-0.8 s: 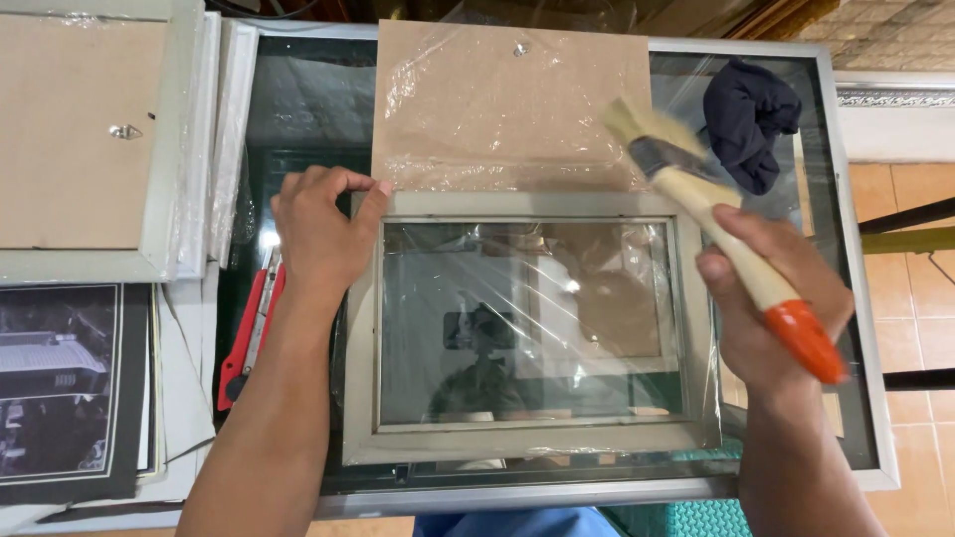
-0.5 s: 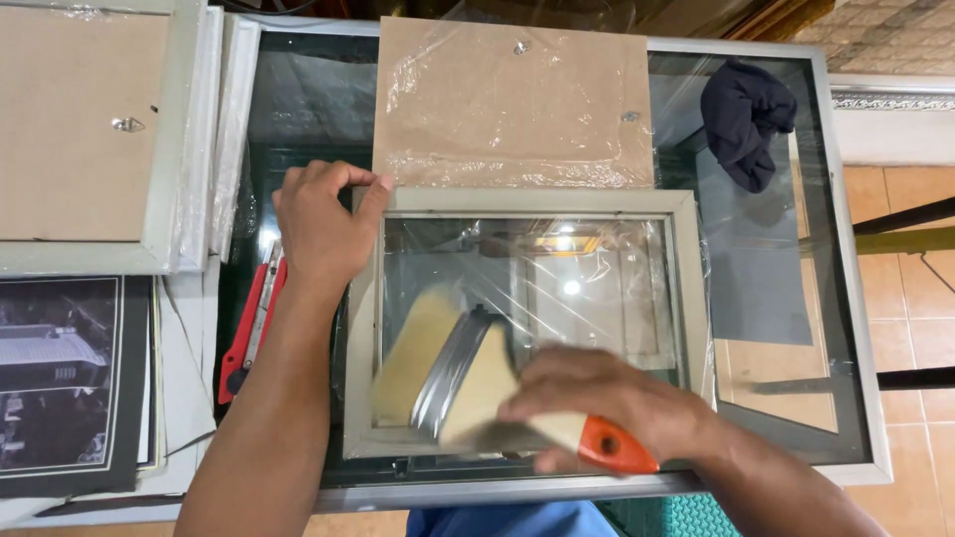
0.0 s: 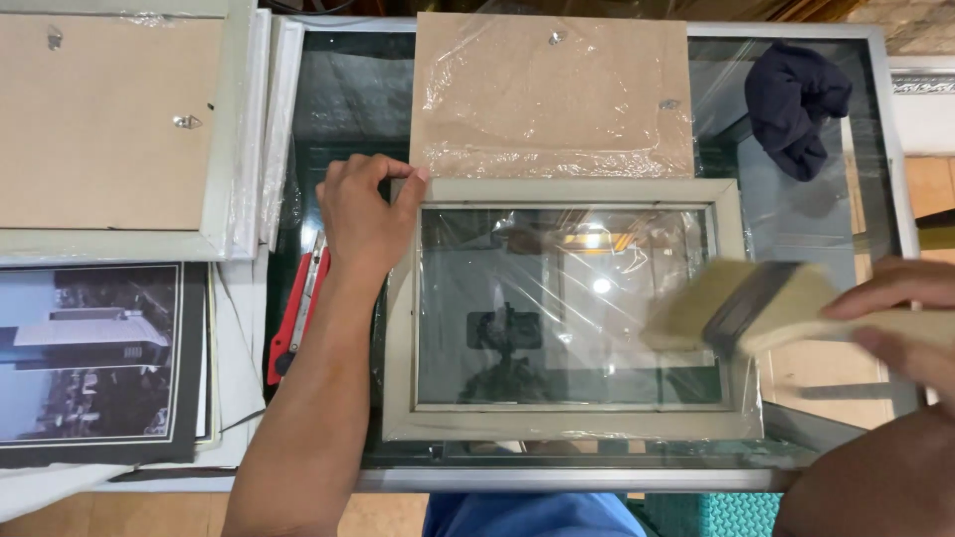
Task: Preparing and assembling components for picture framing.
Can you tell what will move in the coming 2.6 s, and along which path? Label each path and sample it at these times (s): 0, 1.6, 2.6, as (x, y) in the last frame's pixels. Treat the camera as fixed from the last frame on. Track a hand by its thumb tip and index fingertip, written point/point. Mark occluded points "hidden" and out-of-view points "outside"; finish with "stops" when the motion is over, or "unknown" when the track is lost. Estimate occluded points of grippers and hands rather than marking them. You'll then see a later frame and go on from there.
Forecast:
wide paintbrush with orange-tipped handle: (791, 310) (807, 148) (843, 148)
left hand: (422, 176)/(411, 184) (381, 166)/(386, 148) (446, 179)/(429, 182)
right hand: (854, 335)/(826, 317) (879, 195)/(871, 167) (876, 193)/(877, 153)

